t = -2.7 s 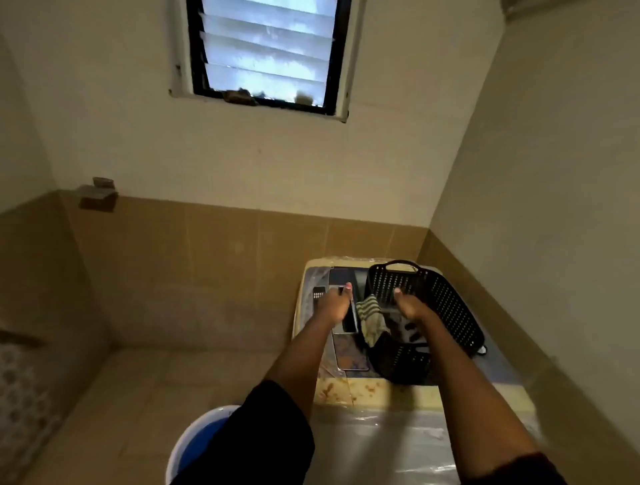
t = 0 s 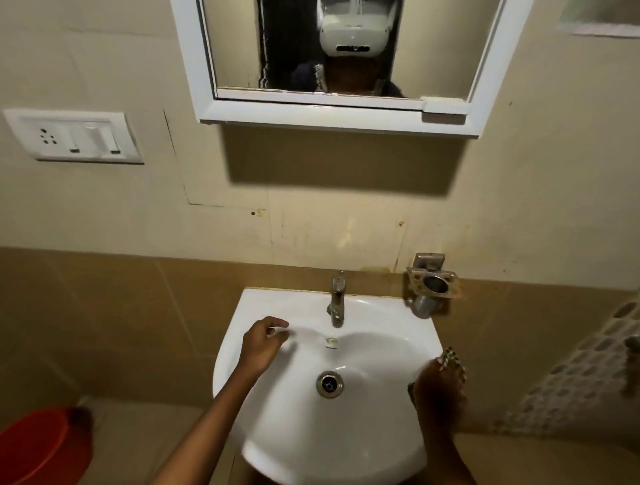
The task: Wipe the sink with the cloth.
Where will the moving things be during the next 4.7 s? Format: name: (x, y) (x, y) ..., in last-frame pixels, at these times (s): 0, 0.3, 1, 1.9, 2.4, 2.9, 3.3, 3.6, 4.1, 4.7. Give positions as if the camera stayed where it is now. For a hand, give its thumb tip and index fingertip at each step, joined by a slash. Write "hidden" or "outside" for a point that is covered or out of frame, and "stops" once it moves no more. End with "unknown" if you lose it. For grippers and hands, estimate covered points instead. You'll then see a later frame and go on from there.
green and black checked cloth: hidden (428, 327) (360, 305) (301, 299) (235, 358) (258, 439) (354, 461) (421, 399) (404, 368) (248, 370)
left hand: (287, 334)/(290, 327) (261, 319)/(267, 314) (260, 323)/(268, 317) (200, 331)/(208, 331) (203, 319)/(215, 336) (231, 358)/(222, 361) (229, 379)/(218, 361) (227, 379)/(218, 362) (224, 378)/(217, 360) (224, 361)/(224, 362)

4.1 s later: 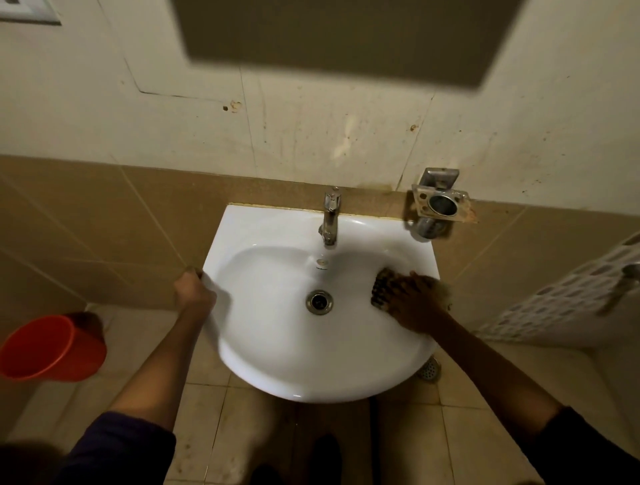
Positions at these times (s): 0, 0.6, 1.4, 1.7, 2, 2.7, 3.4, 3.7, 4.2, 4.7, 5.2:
green and black checked cloth: (396, 289) (235, 287) (235, 284) (301, 286) (275, 312) (294, 333) (317, 299) (325, 287) (293, 363) (312, 284) (319, 267)
left hand: (209, 296)/(201, 279) (208, 280)/(208, 281) (218, 277)/(211, 282) (202, 291)/(203, 280) (201, 285)/(204, 281) (204, 286)/(203, 280) (203, 281)/(202, 276) (204, 280)/(201, 275) (204, 277)/(200, 269) (285, 294)/(293, 309) (327, 261)/(333, 242)
right hand: (387, 308)/(393, 307) (230, 298)/(239, 283) (230, 302)/(229, 288) (275, 302)/(285, 294) (274, 330)/(275, 299) (286, 346)/(280, 332) unknown

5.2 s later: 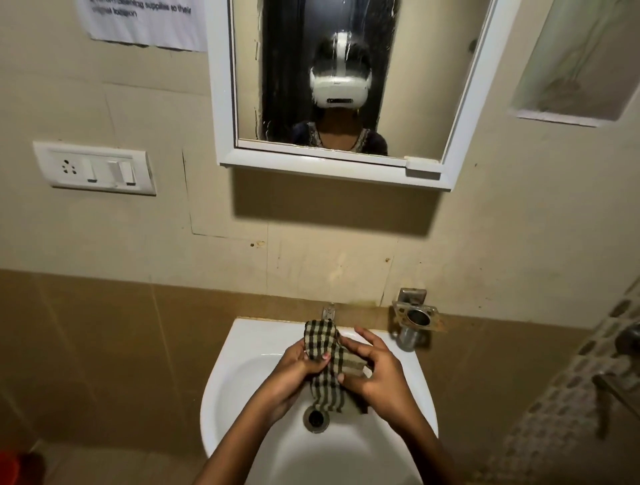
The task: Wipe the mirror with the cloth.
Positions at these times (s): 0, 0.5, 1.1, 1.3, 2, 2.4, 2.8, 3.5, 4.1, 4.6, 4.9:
green and black checked cloth: (325, 364) (333, 361) (425, 29) outside outside outside outside outside outside outside outside
left hand: (331, 359)/(335, 344) (327, 336)/(326, 325) (370, 8)/outside outside outside outside outside outside outside outside outside
right hand: (341, 377)/(337, 334) (346, 344)/(348, 343) (432, 22)/(462, 6) outside outside outside outside outside outside outside outside

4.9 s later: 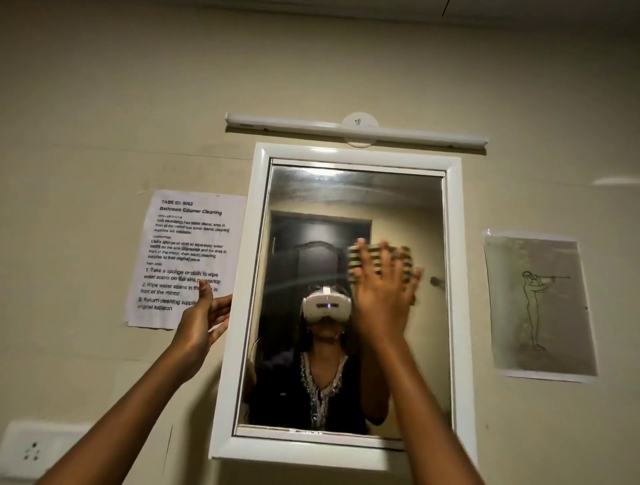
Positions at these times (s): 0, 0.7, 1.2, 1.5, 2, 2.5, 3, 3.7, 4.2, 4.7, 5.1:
green and black checked cloth: (381, 268) (255, 312) (438, 349) (254, 361) (446, 395) (248, 413) (404, 454) (462, 388) outside outside outside
left hand: (207, 281)/(237, 296) (185, 310)/(224, 327) (204, 325)/(234, 336) (183, 329)/(231, 344) (197, 354)/(227, 361) (196, 357)/(228, 368) (220, 377)/(223, 366) (221, 381)/(219, 373) (219, 387)/(220, 383) outside outside
right hand: (363, 277)/(371, 243) (228, 339)/(221, 306) (407, 343)/(431, 315) (222, 391)/(216, 352) (419, 397)/(441, 365) (225, 451)/(207, 414) (407, 484)/(374, 468) (454, 416)/(440, 369) outside/(470, 460) outside outside

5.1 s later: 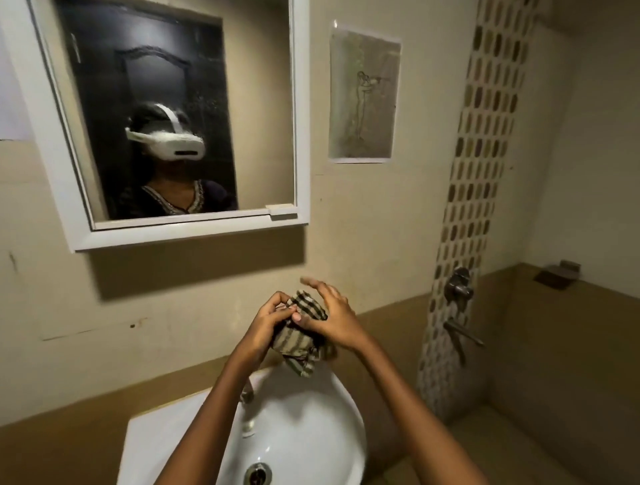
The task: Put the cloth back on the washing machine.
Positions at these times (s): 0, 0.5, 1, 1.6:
green and black checked cloth: (301, 332) (438, 336) outside outside
left hand: (297, 309)/(292, 310) (435, 319)/(434, 315) outside outside
right hand: (290, 316)/(300, 280) (441, 319)/(443, 319) outside unknown

